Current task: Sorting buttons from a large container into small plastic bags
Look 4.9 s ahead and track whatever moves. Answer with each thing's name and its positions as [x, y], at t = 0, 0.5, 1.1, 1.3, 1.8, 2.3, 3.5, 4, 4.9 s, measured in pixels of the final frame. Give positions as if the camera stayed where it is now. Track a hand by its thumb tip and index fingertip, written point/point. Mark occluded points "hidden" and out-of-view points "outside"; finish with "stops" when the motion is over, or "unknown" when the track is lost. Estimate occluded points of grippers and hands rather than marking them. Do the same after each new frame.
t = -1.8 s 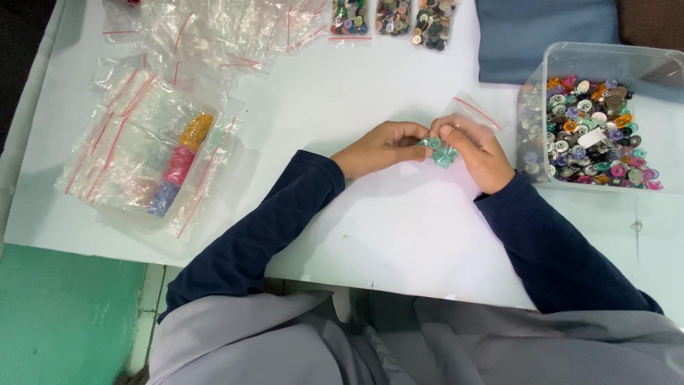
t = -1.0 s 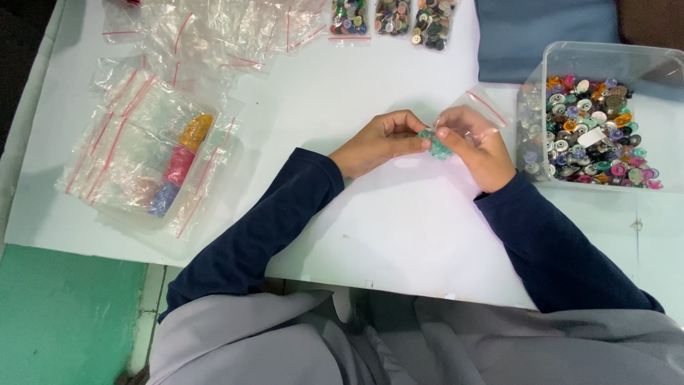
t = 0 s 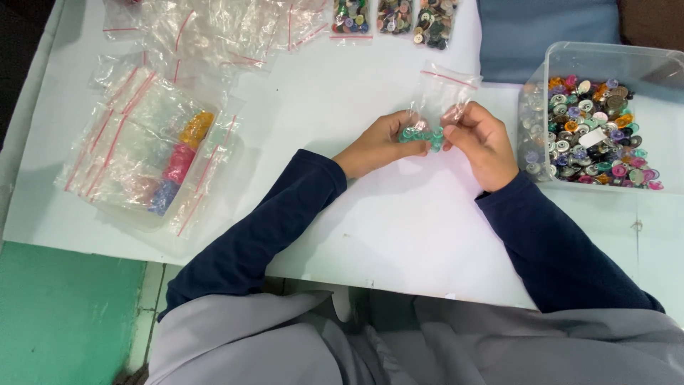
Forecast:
small zip bag of teal buttons: [436, 113] [429, 122] [435, 126] [437, 123] [440, 121] [437, 113] [450, 114] [449, 115] [447, 120]
left hand: [431, 147]/[429, 133] [431, 154]/[433, 142] [435, 152]/[433, 142] [435, 150]/[432, 136] [437, 149]/[431, 138] [435, 146]/[429, 135] [426, 128]/[430, 126] [425, 132]/[429, 129] [430, 136]/[432, 134]
right hand: [446, 128]/[445, 123] [444, 132]/[443, 127] [438, 137]/[446, 127] [440, 136]/[449, 124] [439, 135]/[446, 123] [439, 135]/[444, 121] [426, 150]/[434, 121] [426, 152]/[433, 129] [439, 136]/[442, 124]

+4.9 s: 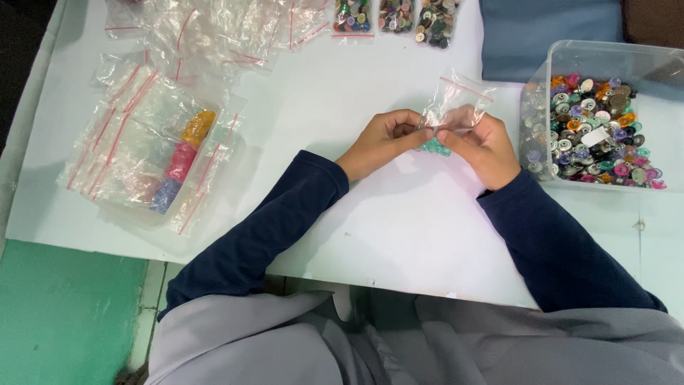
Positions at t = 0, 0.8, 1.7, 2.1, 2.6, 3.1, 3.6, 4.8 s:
small zip bag of teal buttons: [449, 119] [441, 141] [428, 155] [426, 153] stops
left hand: [431, 134]/[433, 132] [426, 126]/[433, 133] [421, 116]/[417, 130] [420, 111]/[409, 130] [418, 106]/[409, 128] [418, 108]/[409, 127] [421, 112]/[415, 127] [419, 119]/[412, 128]
right hand: [440, 135]/[443, 122] [431, 153]/[432, 144] [447, 118]/[431, 141] [447, 118]/[426, 138] [457, 113]/[427, 135] [459, 111]/[427, 133] [452, 113]/[430, 133] [442, 126]/[427, 124]

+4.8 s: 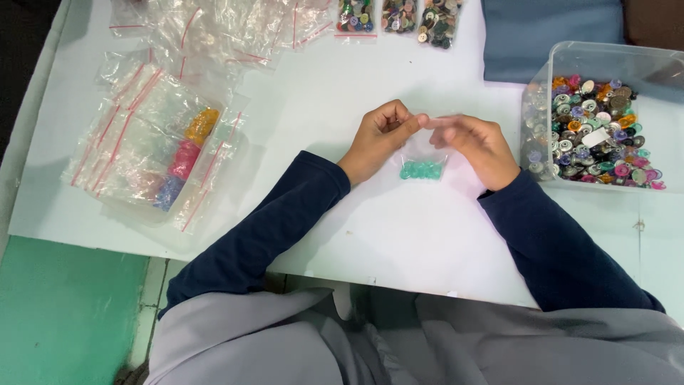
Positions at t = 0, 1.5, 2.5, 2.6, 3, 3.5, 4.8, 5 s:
small zip bag of teal buttons: [425, 150] [166, 160] [175, 182] [178, 180] [145, 184] [152, 183] stops
left hand: [421, 120]/[414, 129] [116, 195]/[123, 183] [141, 218]/[147, 216] [143, 217]/[149, 218] [170, 196]/[167, 196] [311, 192]/[300, 174] [564, 169]/[609, 92] [543, 175]/[608, 91]
right hand: [443, 127]/[429, 126] [141, 172]/[121, 132] [163, 185]/[140, 171] [167, 189]/[157, 180] [160, 171]/[153, 163] [311, 185]/[303, 170] [575, 188]/[597, 100] [550, 194]/[577, 120]

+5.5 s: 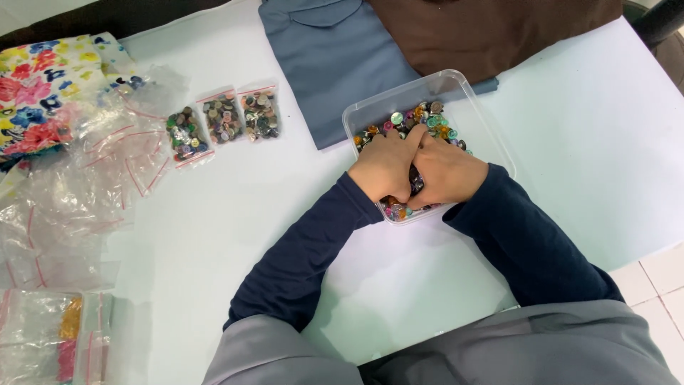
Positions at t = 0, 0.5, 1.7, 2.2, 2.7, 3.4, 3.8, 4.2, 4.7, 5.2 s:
left hand: [401, 197]/[417, 133] [403, 161]/[422, 116] [416, 142]/[427, 106] [411, 135]/[425, 98] [420, 106]/[423, 102] [427, 209]/[413, 129] [409, 193]/[407, 134] [402, 172]/[399, 141] [415, 137]/[418, 124] [418, 126]/[418, 108]
right hand: [407, 211]/[406, 162] [424, 162]/[414, 137] [427, 108]/[414, 100] [414, 129]/[406, 110] [425, 106]/[411, 106] [406, 143]/[406, 128] [418, 199]/[399, 126] [419, 191]/[404, 130] [425, 143]/[426, 125] [421, 125]/[414, 101]

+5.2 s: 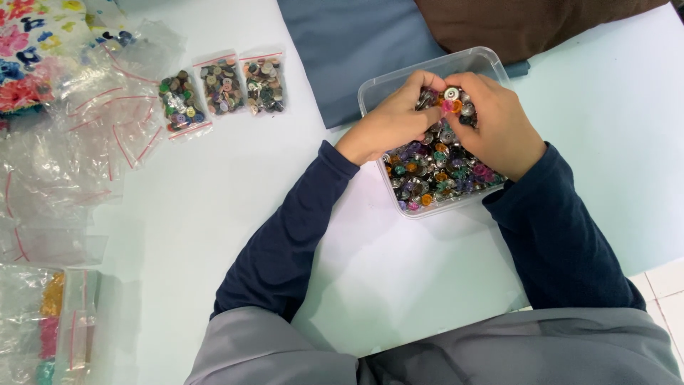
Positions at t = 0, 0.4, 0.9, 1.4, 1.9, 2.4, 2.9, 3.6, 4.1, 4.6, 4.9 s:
translucent orange button: hidden hidden hidden hidden hidden hidden hidden [434, 102] [305, 144] [281, 187] [281, 186]
translucent orange button: hidden hidden hidden hidden [442, 132] [445, 125] [445, 120] [450, 100] [391, 137] [344, 166] [320, 182]
left hand: [444, 112]/[445, 91] [445, 123]/[454, 89] [439, 124]/[438, 110] [432, 151]/[421, 143] [414, 140]/[417, 136] [421, 145]/[424, 134] [423, 137]/[427, 119] [436, 110]/[437, 97] [306, 150]/[296, 144] [279, 199]/[277, 193] [279, 201]/[281, 187]
right hand: [446, 110]/[442, 82] [452, 108]/[447, 80] [438, 118]/[450, 123] [444, 103]/[436, 120] [435, 149]/[439, 126] [445, 124]/[447, 119] [444, 127]/[448, 118] [441, 106]/[441, 90] [363, 223]/[355, 229] [307, 209]/[309, 199] [315, 194]/[314, 183]

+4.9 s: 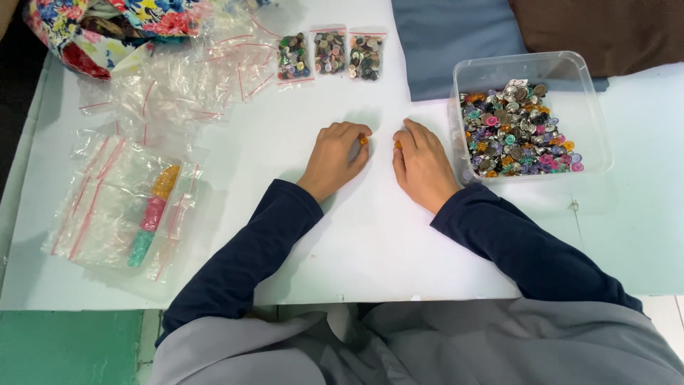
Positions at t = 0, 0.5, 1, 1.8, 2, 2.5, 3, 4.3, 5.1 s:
left hand: [364, 147]/[369, 135] [369, 151]/[374, 135] [367, 150]/[372, 136] [489, 115]/[494, 93] [478, 140]/[490, 98] [475, 123]/[479, 108] [487, 110]/[490, 112] [511, 101]/[505, 93] [502, 92]/[514, 73]
right hand: [396, 148]/[397, 139] [400, 146]/[402, 137] [401, 143]/[402, 132] [521, 107]/[512, 83] [482, 156]/[480, 98] [471, 168]/[481, 128] [499, 130]/[506, 107] [525, 96]/[519, 85] [509, 114]/[524, 88]

